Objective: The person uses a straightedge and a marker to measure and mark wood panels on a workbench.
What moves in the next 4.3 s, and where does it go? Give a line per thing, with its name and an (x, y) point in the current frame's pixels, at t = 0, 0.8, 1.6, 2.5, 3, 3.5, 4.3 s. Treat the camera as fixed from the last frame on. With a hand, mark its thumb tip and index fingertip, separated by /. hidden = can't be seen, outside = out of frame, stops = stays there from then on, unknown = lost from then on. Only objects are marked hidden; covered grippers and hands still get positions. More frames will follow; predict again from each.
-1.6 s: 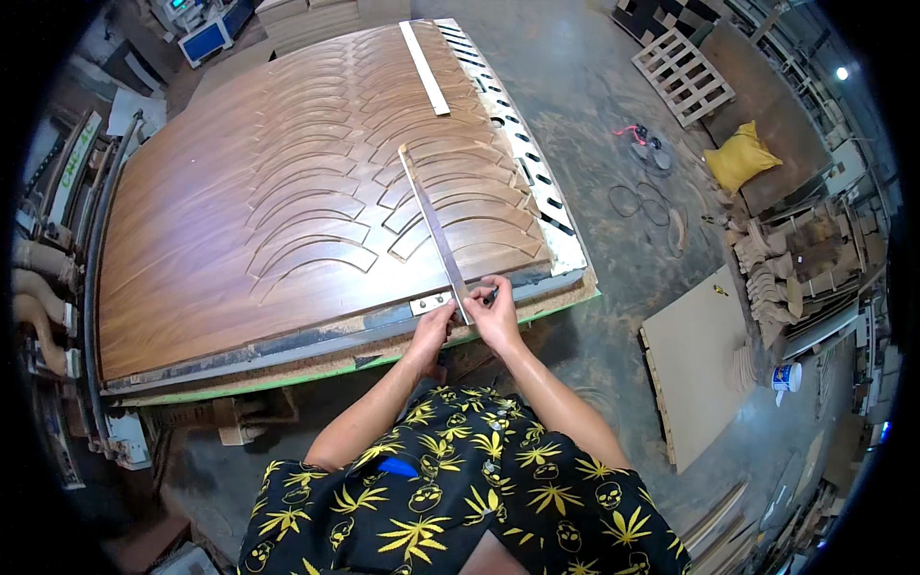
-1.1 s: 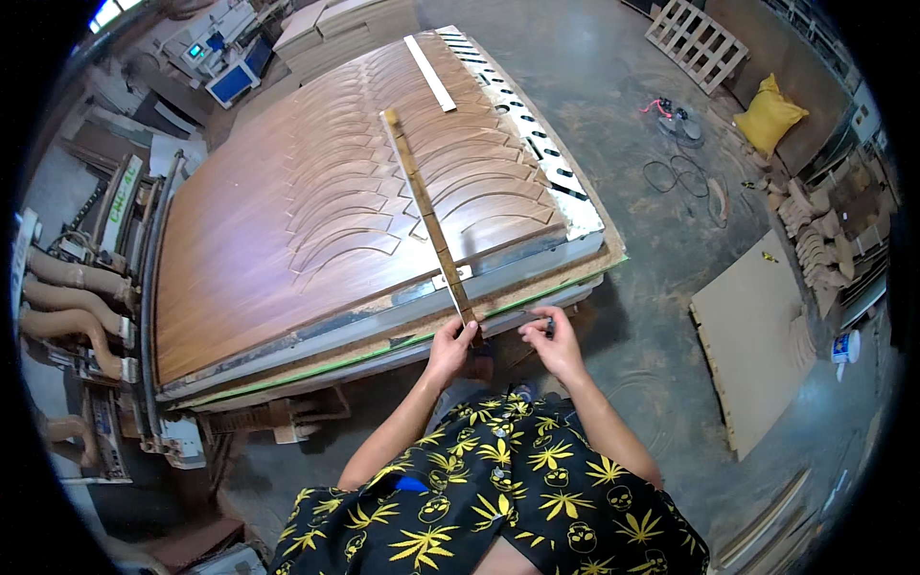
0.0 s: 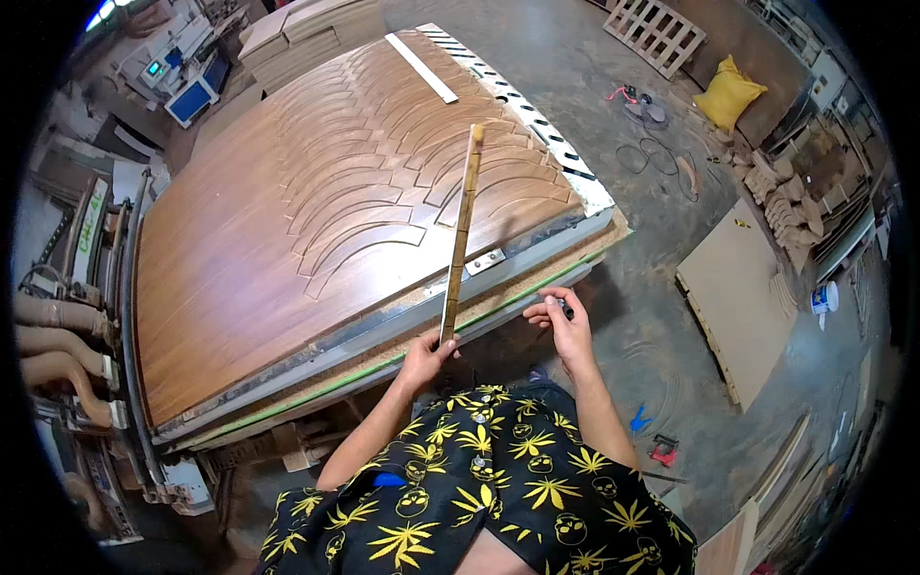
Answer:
metal straightedge with yellow tape: (463, 234) (468, 267) (428, 237) (451, 233) (462, 228) stops
black marker pen: (561, 306) (576, 309) (567, 309) (570, 305) (553, 317) (547, 320) (545, 322)
left hand: (455, 341)/(459, 339) (460, 355)/(464, 353) (456, 345)/(458, 340) (475, 342)/(475, 332) (483, 337)/(484, 328) stops
right hand: (549, 297)/(541, 293) (564, 298)/(557, 296) (561, 298)/(548, 296) (561, 300)/(556, 282) (538, 319)/(535, 303) (530, 324)/(526, 308) (532, 323)/(528, 309)

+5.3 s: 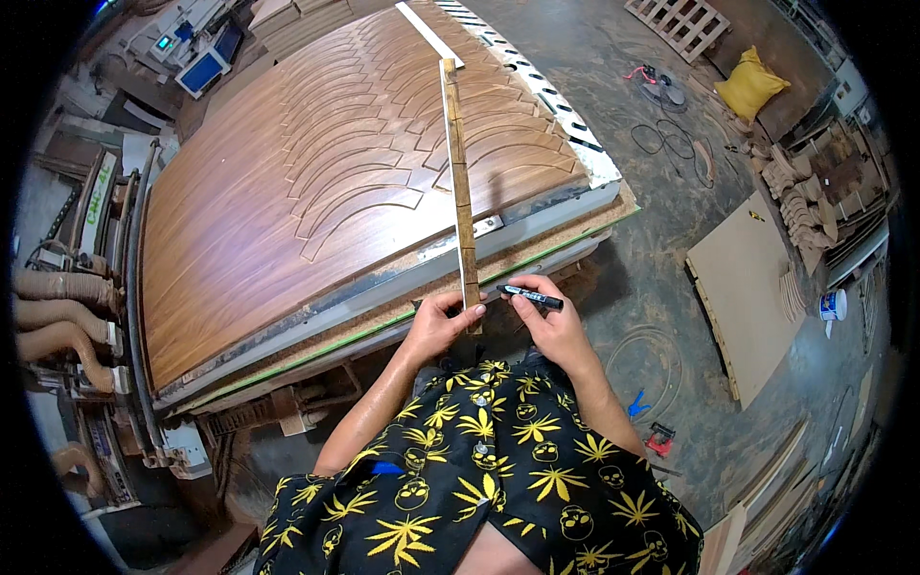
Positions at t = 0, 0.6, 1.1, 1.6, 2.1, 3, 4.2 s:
metal straightedge with yellow tape: (461, 196) (471, 196) (474, 196) (476, 196) (464, 195) (324, 196) (338, 190)
black marker pen: (532, 296) (510, 298) (504, 302) (505, 301) (528, 291) (397, 249) (371, 243)
left hand: (484, 309)/(484, 299) (488, 314)/(487, 307) (488, 316)/(485, 313) (490, 316)/(487, 312) (494, 309)/(494, 297) (390, 255)/(397, 249) (368, 252)/(375, 253)
right hand: (517, 298)/(516, 285) (495, 302)/(498, 285) (492, 307)/(495, 290) (492, 305)/(496, 289) (511, 296)/(509, 282) (391, 273)/(383, 256) (359, 263)/(360, 244)

